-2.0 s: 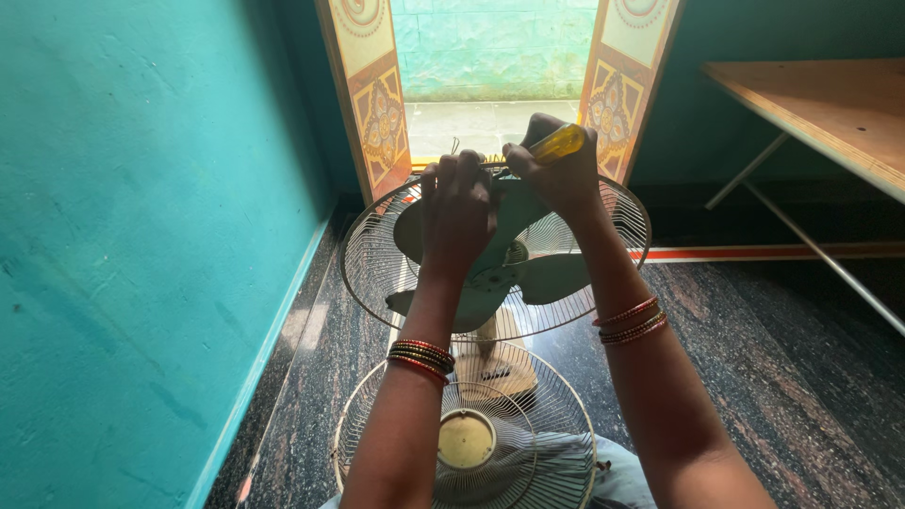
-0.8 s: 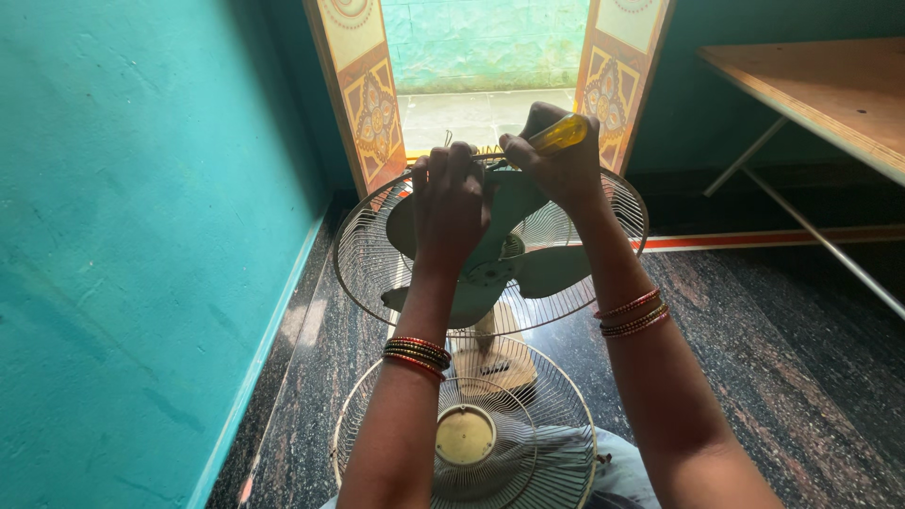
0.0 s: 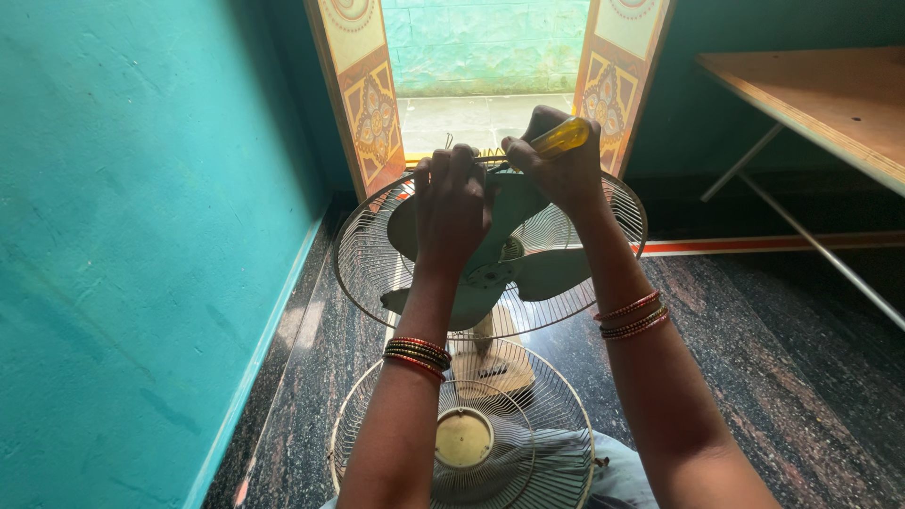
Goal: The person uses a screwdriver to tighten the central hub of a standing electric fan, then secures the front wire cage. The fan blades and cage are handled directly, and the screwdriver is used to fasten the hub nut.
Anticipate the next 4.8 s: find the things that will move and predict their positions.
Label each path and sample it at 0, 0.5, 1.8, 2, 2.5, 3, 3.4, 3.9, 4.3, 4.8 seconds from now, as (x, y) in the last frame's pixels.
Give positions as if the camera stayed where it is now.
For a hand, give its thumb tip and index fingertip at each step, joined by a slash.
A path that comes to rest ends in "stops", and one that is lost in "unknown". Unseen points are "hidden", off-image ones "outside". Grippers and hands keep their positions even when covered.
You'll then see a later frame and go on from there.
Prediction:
yellow-handled screwdriver: (547, 144) (548, 144) (547, 146) (561, 150) (609, 178) (620, 312) (590, 403) (610, 427) stops
right hand: (508, 138)/(524, 145) (508, 138)/(524, 145) (507, 140)/(524, 146) (520, 137)/(537, 147) (583, 167)/(596, 175) (625, 322)/(646, 326) (598, 402)/(602, 402) (558, 275)/(555, 265) (502, 244)/(510, 245) (505, 240)/(514, 244)

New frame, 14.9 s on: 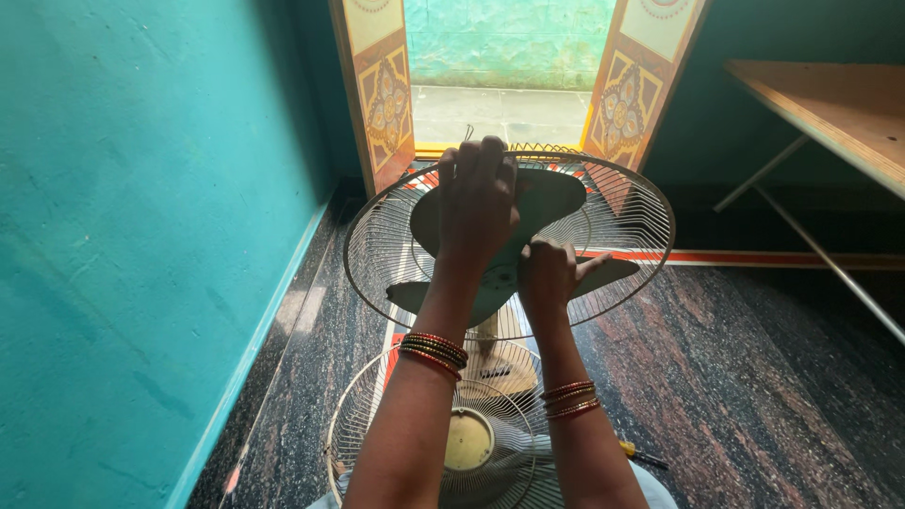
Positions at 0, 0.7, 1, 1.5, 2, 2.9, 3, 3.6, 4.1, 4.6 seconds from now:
left hand: (521, 186)/(508, 166) (519, 185)/(507, 169) (515, 184)/(507, 165) (521, 183)/(507, 169) (519, 187)/(506, 168) (523, 184)/(507, 169) (523, 184)/(507, 167) (556, 181)/(546, 160) (546, 192)/(544, 160) (554, 194)/(551, 170)
right hand: (528, 243)/(529, 247) (521, 249)/(529, 256) (530, 246)/(531, 260) (530, 243)/(530, 258) (524, 245)/(529, 256) (527, 243)/(531, 258) (529, 243)/(531, 257) (513, 249)/(523, 250) (526, 240)/(537, 247) (533, 238)/(544, 228)

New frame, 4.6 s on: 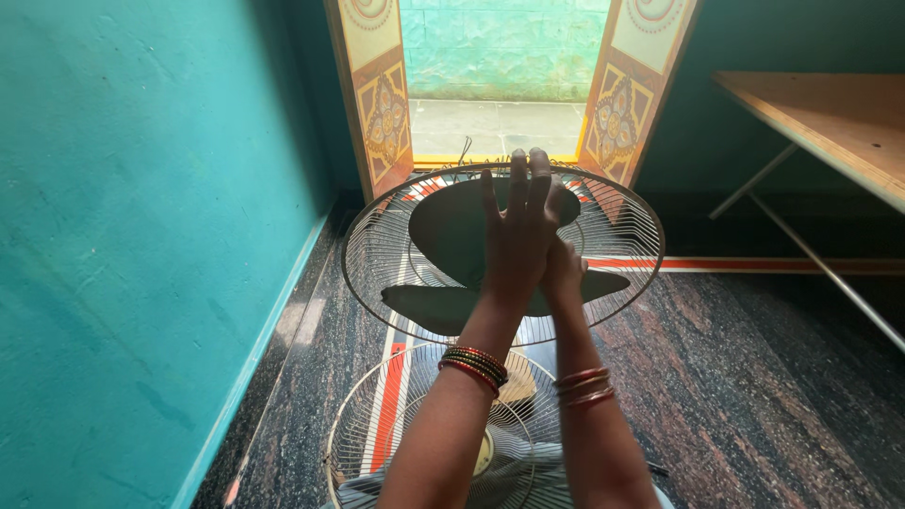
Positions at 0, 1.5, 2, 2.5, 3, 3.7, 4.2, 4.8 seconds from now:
left hand: (549, 205)/(546, 181) (543, 208)/(545, 182) (541, 198)/(539, 163) (544, 198)/(544, 174) stops
right hand: (530, 247)/(541, 238) (518, 255)/(529, 259) (523, 251)/(528, 254) (527, 252)/(536, 256) (523, 252)/(529, 258) (528, 248)/(533, 253) stops

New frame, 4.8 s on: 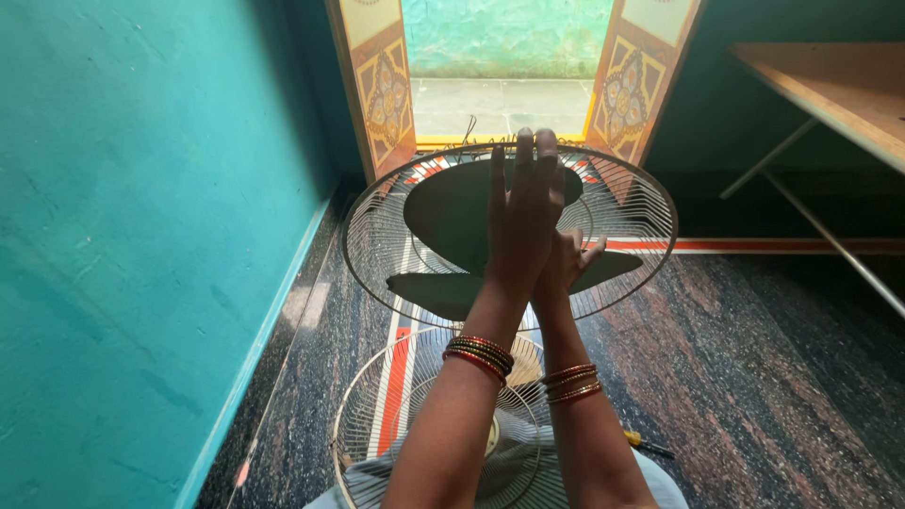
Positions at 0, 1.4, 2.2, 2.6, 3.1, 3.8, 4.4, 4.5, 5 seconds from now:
left hand: (540, 185)/(546, 158) (549, 177)/(549, 154) (549, 189)/(551, 163) (542, 185)/(546, 156) (459, 195)/(459, 160) (445, 190)/(438, 188) (493, 190)/(483, 165) (498, 182)/(490, 164) (492, 177)/(484, 164)
right hand: (531, 234)/(538, 232) (539, 223)/(542, 216) (529, 236)/(536, 234) (560, 198)/(574, 201) (519, 202)/(539, 203) (524, 236)/(524, 236) (533, 235)/(532, 246) (528, 240)/(529, 246) (539, 235)/(549, 223)

